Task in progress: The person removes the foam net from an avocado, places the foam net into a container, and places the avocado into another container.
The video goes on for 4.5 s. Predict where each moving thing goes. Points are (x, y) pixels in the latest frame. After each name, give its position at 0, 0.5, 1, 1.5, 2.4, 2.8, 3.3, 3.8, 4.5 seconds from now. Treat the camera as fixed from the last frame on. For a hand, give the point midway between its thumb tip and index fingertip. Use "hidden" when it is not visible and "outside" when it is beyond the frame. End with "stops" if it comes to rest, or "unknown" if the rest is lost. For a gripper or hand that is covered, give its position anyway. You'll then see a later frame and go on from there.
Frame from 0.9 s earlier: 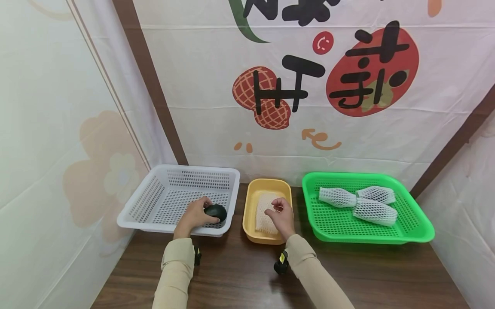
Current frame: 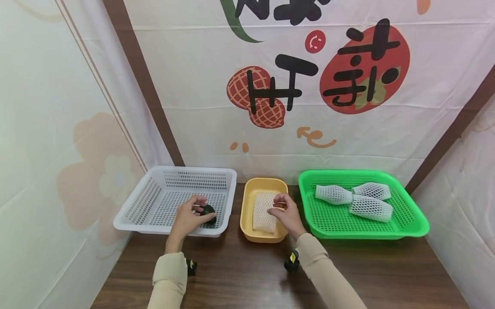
left hand: (201, 207) (202, 211) (203, 218) (204, 224) (207, 231) stops
right hand: (261, 205) (265, 204) (273, 201) (284, 198) (301, 199) (310, 200) (319, 201) (324, 201) (335, 200)

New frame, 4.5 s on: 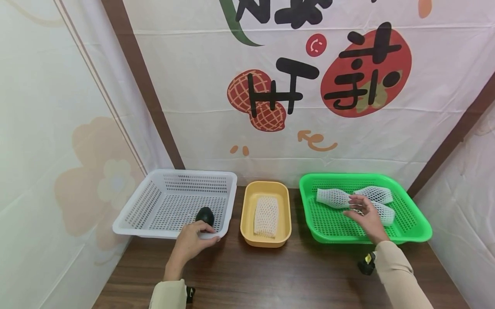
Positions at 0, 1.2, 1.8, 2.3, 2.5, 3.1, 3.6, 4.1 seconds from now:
right hand: (336, 204) (353, 205) (362, 204) (370, 203) (370, 205) (370, 207) (367, 209) (365, 209)

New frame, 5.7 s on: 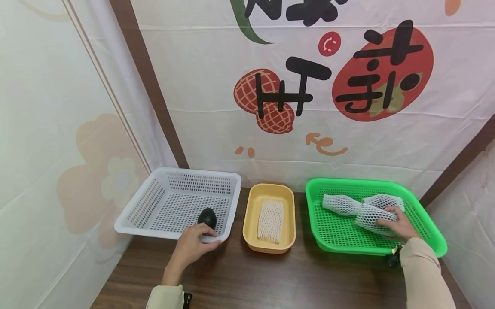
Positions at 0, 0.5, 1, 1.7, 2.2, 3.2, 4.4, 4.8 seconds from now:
avocado in white foam net: (377, 220) (382, 217) (381, 218) (378, 213) (377, 213) (373, 212) (366, 215) (363, 218)
right hand: (369, 216) (374, 213) (374, 213) (371, 210) (370, 209) (366, 210) (360, 214) (358, 217)

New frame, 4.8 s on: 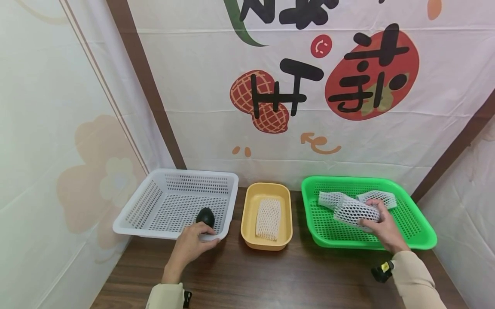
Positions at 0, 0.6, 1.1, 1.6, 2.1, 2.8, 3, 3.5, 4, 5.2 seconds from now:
avocado in white foam net: (357, 213) (353, 216) (350, 218) (348, 220) (346, 220) (345, 223) (343, 223) (341, 225) (339, 226) (331, 234)
right hand: (351, 212) (349, 216) (345, 217) (343, 219) (341, 219) (341, 222) (339, 223) (337, 225) (335, 227) (327, 234)

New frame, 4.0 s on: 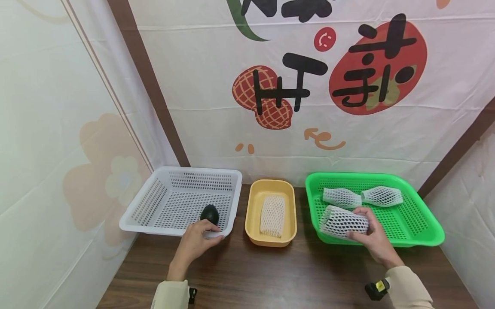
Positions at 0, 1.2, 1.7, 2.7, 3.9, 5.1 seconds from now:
avocado in white foam net: (344, 223) (335, 231) (331, 235) (324, 243) (314, 250) (310, 256)
left hand: (212, 235) (212, 235) (211, 235) (213, 234) (219, 237) (229, 246)
right hand: (340, 223) (332, 231) (327, 234) (320, 242) (311, 248) (307, 254)

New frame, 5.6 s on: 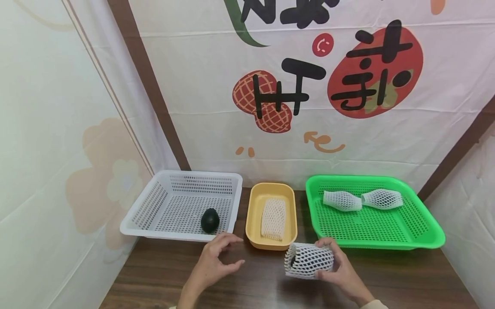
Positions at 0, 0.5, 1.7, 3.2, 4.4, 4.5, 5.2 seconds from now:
avocado in white foam net: (309, 261) (306, 264) (298, 272) (292, 279) (289, 281) stops
left hand: (232, 251) (236, 255) (249, 269) (259, 281) (264, 285) (264, 285) (263, 289)
right hand: (306, 259) (303, 262) (295, 270) (289, 276) (285, 277) stops

